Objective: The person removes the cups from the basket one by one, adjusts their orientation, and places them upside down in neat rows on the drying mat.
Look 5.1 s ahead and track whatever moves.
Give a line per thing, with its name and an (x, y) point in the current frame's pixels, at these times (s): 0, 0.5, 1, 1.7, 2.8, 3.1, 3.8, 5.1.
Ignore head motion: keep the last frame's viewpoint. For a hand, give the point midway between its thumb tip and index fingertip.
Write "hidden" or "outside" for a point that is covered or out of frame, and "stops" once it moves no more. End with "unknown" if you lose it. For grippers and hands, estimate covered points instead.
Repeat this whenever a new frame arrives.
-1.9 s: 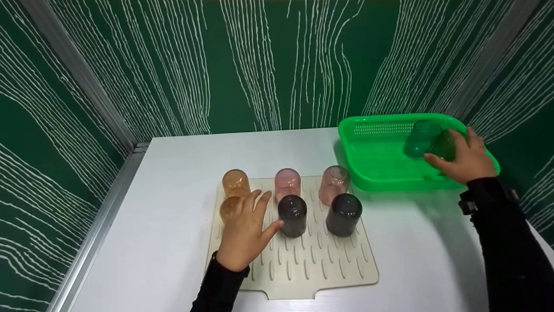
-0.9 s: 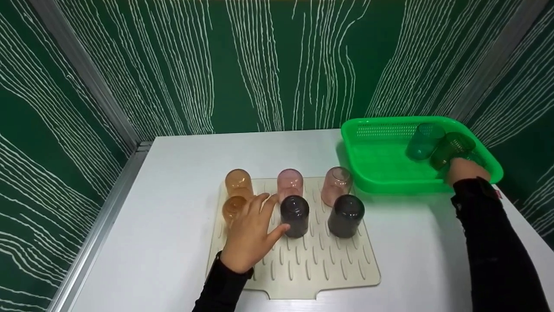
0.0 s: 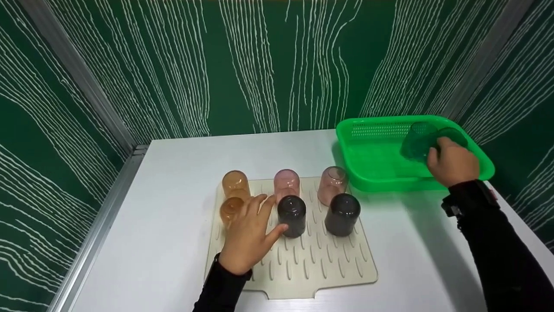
teal plastic cup: (422, 148) (377, 150) (339, 169) (317, 186) (291, 213) (289, 212) (275, 214) (257, 247)
left hand: (292, 210) (293, 210) (293, 210) (289, 197) (292, 199) (292, 199) (279, 197) (276, 235)
right hand: (447, 144) (396, 159) (360, 179) (342, 197) (320, 225) (321, 227) (351, 195) (372, 190)

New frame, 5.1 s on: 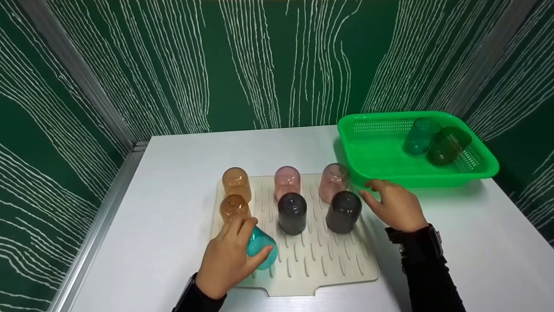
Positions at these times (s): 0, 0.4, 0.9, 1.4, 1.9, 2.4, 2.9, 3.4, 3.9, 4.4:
teal plastic cup: (257, 247) (242, 254) (239, 255) (240, 256) (228, 253) stops
left hand: (276, 233) (264, 243) (259, 241) (261, 234) (274, 208) (292, 208) (288, 208) stops
right hand: (373, 187) (373, 188) (372, 188) (373, 188) (375, 188) (375, 188) (377, 183) (406, 140) (441, 126) (438, 145)

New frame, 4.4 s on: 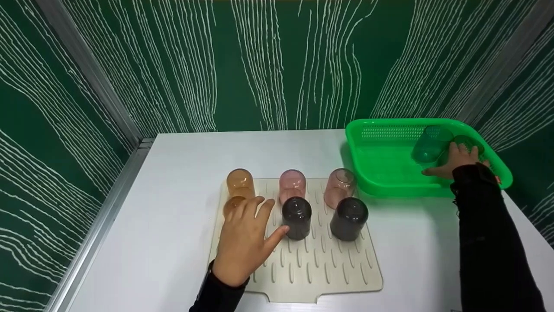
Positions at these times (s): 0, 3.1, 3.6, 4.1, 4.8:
amber plastic cup: (458, 153) hidden (447, 167) (425, 146) (359, 157)
left hand: (292, 213) (295, 215) (297, 217) (299, 219) (306, 218)

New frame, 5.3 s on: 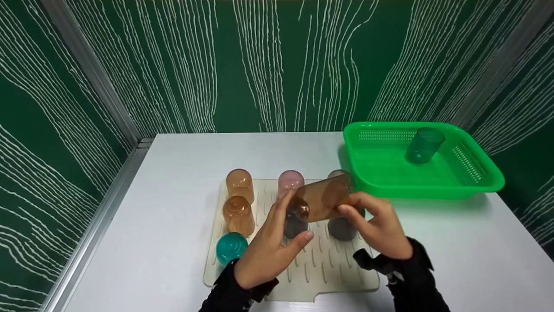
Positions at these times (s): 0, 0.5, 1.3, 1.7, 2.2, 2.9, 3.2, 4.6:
amber plastic cup: (322, 198) (313, 208) (297, 209) (299, 223) (295, 243) (297, 254) stops
left hand: (312, 207) (300, 199) (300, 204) (315, 216) (320, 241) (322, 251) (324, 251) (297, 216)
right hand: (351, 206) (346, 220) (349, 211) (378, 187) (382, 186) (382, 185) (381, 186) (403, 138)

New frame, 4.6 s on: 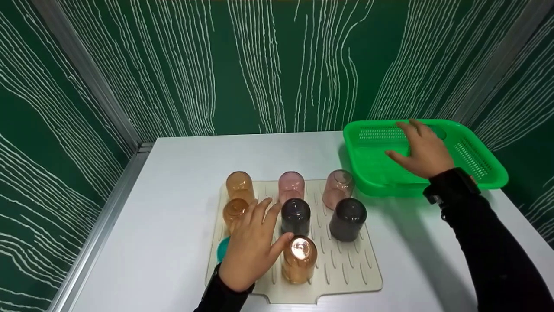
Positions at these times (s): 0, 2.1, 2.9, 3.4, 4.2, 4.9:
teal plastic cup: hidden hidden (429, 159) (421, 151) (406, 135) (343, 180)
left hand: (297, 218) (303, 223) (304, 224) (305, 225) (306, 226) (308, 214)

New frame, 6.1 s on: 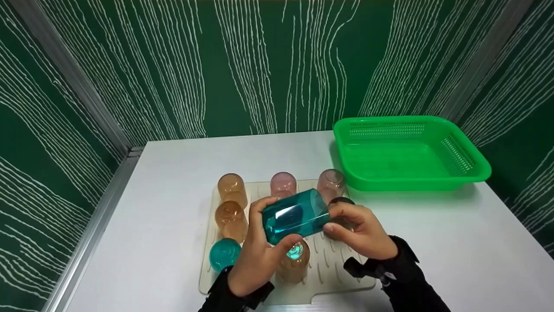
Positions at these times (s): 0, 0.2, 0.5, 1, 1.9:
teal plastic cup: (296, 218) (296, 217) (303, 226) (325, 243) (357, 253)
left hand: (298, 213) (299, 214) (313, 224) (341, 242) (378, 257)
right hand: (336, 224) (343, 220) (362, 202) (381, 181) (379, 182)

